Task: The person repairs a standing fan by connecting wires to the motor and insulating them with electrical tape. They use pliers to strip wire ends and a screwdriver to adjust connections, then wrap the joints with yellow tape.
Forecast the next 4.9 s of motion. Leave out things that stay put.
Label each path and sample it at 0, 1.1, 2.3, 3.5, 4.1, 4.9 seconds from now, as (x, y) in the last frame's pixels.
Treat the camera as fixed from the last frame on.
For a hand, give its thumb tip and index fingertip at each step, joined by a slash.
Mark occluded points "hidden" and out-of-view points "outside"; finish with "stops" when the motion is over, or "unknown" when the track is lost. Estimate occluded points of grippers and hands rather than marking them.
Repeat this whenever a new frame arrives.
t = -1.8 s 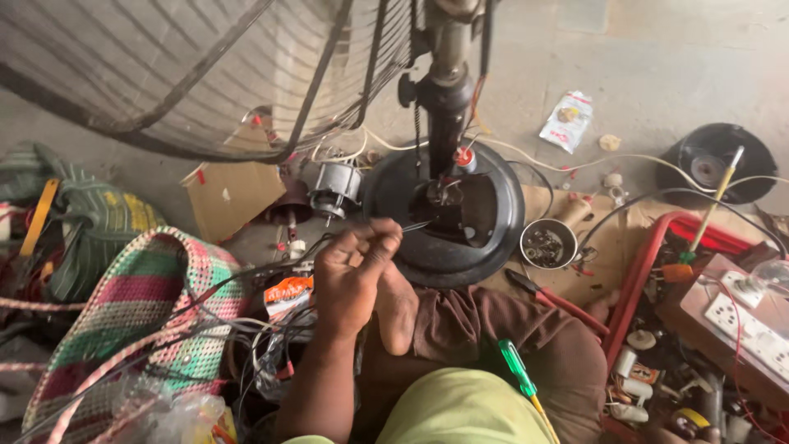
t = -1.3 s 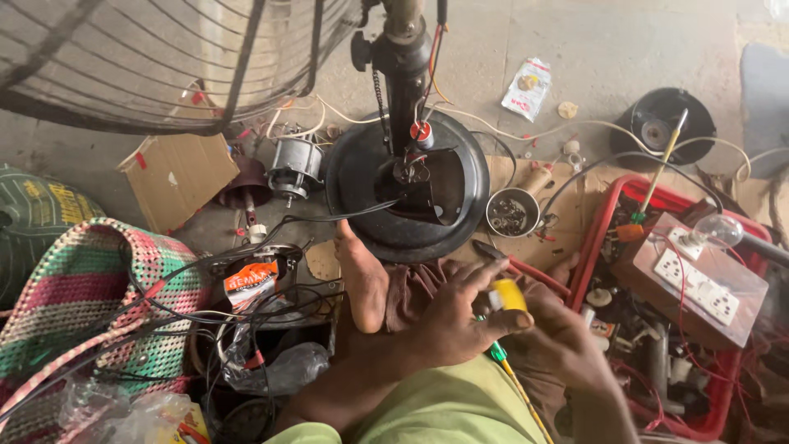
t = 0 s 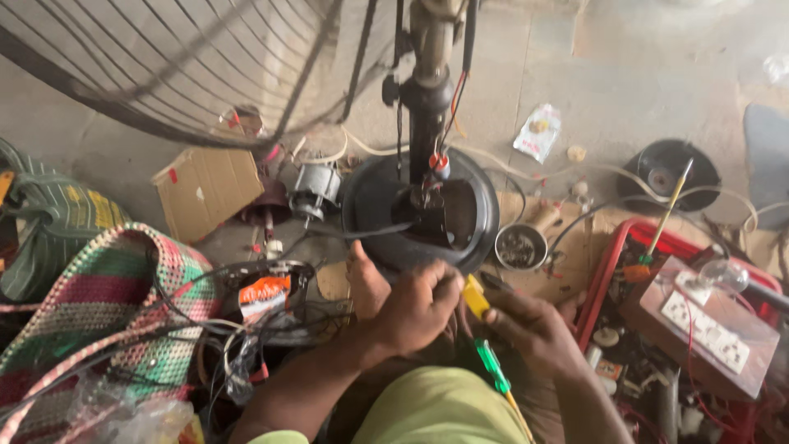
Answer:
yellow electrical tape roll: (475, 297) (490, 286) (460, 189) (448, 212) (443, 156) (459, 196)
black plastic motor cover: (446, 215) (446, 215) (443, 240) (441, 250) (441, 237) (436, 231)
left hand: (459, 281)/(458, 282) (428, 203)/(426, 191) (439, 197)/(442, 178) (432, 193)/(434, 186) (423, 179)/(434, 192) (432, 192)/(432, 182)
right hand: (490, 317)/(481, 293) (513, 303)/(496, 292) (474, 213)/(466, 194) (455, 240)/(451, 192) (470, 177)/(467, 159) (463, 223)/(459, 187)

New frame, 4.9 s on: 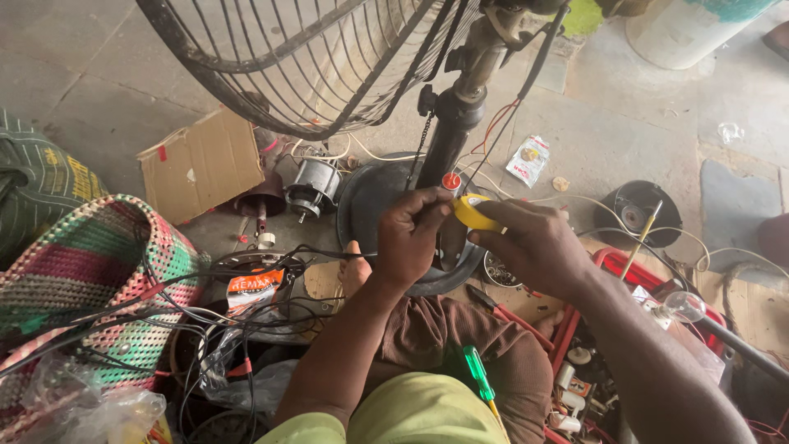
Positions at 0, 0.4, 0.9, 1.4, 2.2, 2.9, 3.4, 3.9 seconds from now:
yellow electrical tape roll: (477, 213) (477, 213) (451, 173) (471, 200) (456, 186) (467, 197) (477, 207) (480, 217)
right hand: (478, 239)/(477, 206) (474, 241)/(477, 189) (479, 209)/(482, 179) (471, 226)/(472, 197) (482, 198)/(497, 152) (469, 226)/(467, 197) (478, 234)/(479, 204) (479, 244)/(481, 204)

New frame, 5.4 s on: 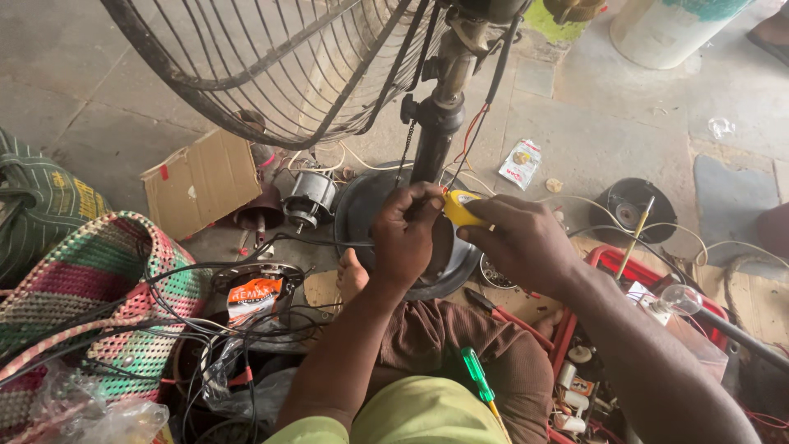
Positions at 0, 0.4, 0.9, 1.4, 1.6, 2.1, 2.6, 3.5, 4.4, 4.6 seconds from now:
yellow electrical tape roll: (465, 208) (451, 181) (450, 179) (470, 203) (464, 199) (448, 173) (464, 199) (447, 173) (447, 214) (423, 179)
black plastic motor cover: (440, 249) (440, 251) (442, 262) (435, 231) (437, 246) (436, 251) (438, 258) (439, 257) (437, 263) (436, 268)
fan motor lead wires: (471, 138) (476, 126) (472, 133) (470, 138) (468, 137) (471, 133) (469, 138) (472, 136) (468, 135) (479, 114)
left hand: (439, 200)/(438, 191) (442, 210)/(441, 205) (436, 191)/(438, 206) (439, 198)/(442, 188) (439, 200)/(439, 191) (428, 188)/(434, 204) (444, 199)/(440, 186) (431, 186)/(444, 205) (432, 202)/(433, 191) (432, 207)/(436, 203)
right hand: (463, 235)/(465, 206) (489, 182)/(474, 141) (457, 217)/(456, 184) (471, 221)/(477, 186) (478, 208)/(494, 161) (465, 209)/(470, 174) (463, 222)/(463, 191) (471, 202)/(475, 171) (442, 234)/(446, 179) (433, 184)/(437, 138)

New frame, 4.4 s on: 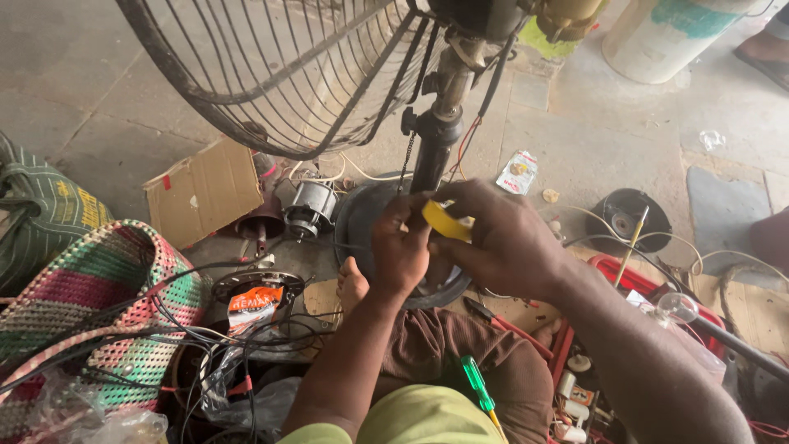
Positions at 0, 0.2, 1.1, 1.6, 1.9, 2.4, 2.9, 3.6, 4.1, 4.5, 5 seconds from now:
yellow electrical tape roll: (446, 222) (423, 188) (442, 232) (409, 215) (406, 200) (439, 240) (398, 212) (439, 239) (398, 221) (422, 221) (432, 249)
black plastic motor cover: (436, 271) (436, 276) (414, 252) (421, 288) (416, 284) (414, 276) (418, 306) (409, 283) (421, 303) (421, 299) (420, 292)
fan motor lead wires: (466, 146) (477, 126) (479, 144) (479, 146) (472, 145) (479, 146) (477, 145) (477, 148) (470, 147) (471, 148) (472, 154)
left hand: (431, 211)/(433, 201) (432, 216)/(435, 211) (421, 214)/(421, 206) (410, 215)/(416, 206) (408, 203)/(417, 204) (425, 227)/(431, 214) (402, 222)/(414, 213) (421, 231)/(422, 218) (403, 228)/(417, 222) (413, 222)/(413, 224) (420, 239)/(427, 224)
right hand: (441, 242)/(445, 188) (433, 193)/(437, 148) (468, 209)/(450, 208) (449, 196)/(434, 192) (451, 212)/(425, 201) (456, 212)/(448, 212) (447, 201)/(432, 199) (463, 220)/(436, 210) (442, 210)/(429, 206) (441, 228)/(423, 215) (455, 224)/(434, 221)

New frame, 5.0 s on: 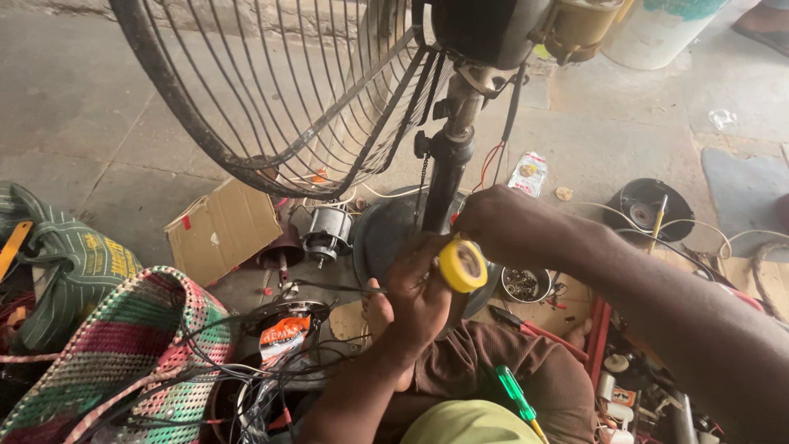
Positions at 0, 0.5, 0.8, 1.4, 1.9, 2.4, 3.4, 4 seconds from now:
yellow electrical tape roll: (462, 265) (426, 240) (466, 261) (426, 259) (449, 247) (472, 253) (488, 271) (545, 321)
black plastic motor cover: (454, 308) (461, 331) (452, 303) (463, 319) (457, 307) (462, 316) (464, 304) (479, 296)
fan motor lead wires: (491, 165) (486, 167) (487, 166) (491, 168) (479, 177) (481, 175) (472, 165) (474, 167)
left hand: (449, 256)/(455, 240) (431, 251)/(435, 251) (431, 248)/(427, 246) (431, 265)/(440, 255) (440, 256)/(439, 258) (454, 248)/(456, 236) (459, 234)/(460, 229) (476, 241)/(475, 246)
right hand: (482, 236)/(459, 236) (463, 235)/(440, 233) (472, 246)/(447, 238) (471, 240)/(452, 239) (475, 249)/(472, 227) (464, 279)/(463, 226) (465, 251)/(462, 240) (551, 338)/(542, 324)

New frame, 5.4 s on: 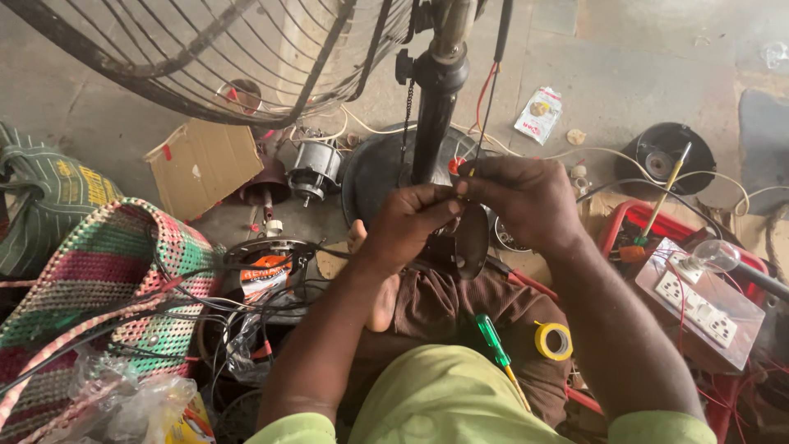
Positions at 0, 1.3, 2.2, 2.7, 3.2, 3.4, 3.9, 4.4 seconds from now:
red-topped capacitor: (456, 166) (436, 172) (457, 170) (465, 220) (461, 230) (462, 225) (461, 221) (455, 222)
black plastic motor cover: (459, 242) (459, 243) (450, 215) (451, 227) (457, 245) (457, 246) (455, 236) (451, 238)
fan motor lead wires: (485, 111) (474, 110) (477, 105) (478, 111) (480, 117) (479, 118) (482, 119) (470, 119)
left hand: (456, 205)/(465, 201) (444, 199)/(448, 198) (457, 159)/(459, 149) (464, 175)/(469, 166) (470, 198)/(477, 184) (472, 203)/(474, 180) (476, 197)/(474, 181) (462, 194)/(463, 179)
right hand: (468, 186)/(466, 174) (514, 164)/(508, 160) (507, 170)/(502, 163) (522, 167)/(512, 168) (527, 161)/(524, 150) (494, 216)/(494, 181) (500, 190)/(492, 193) (476, 209)/(479, 194)

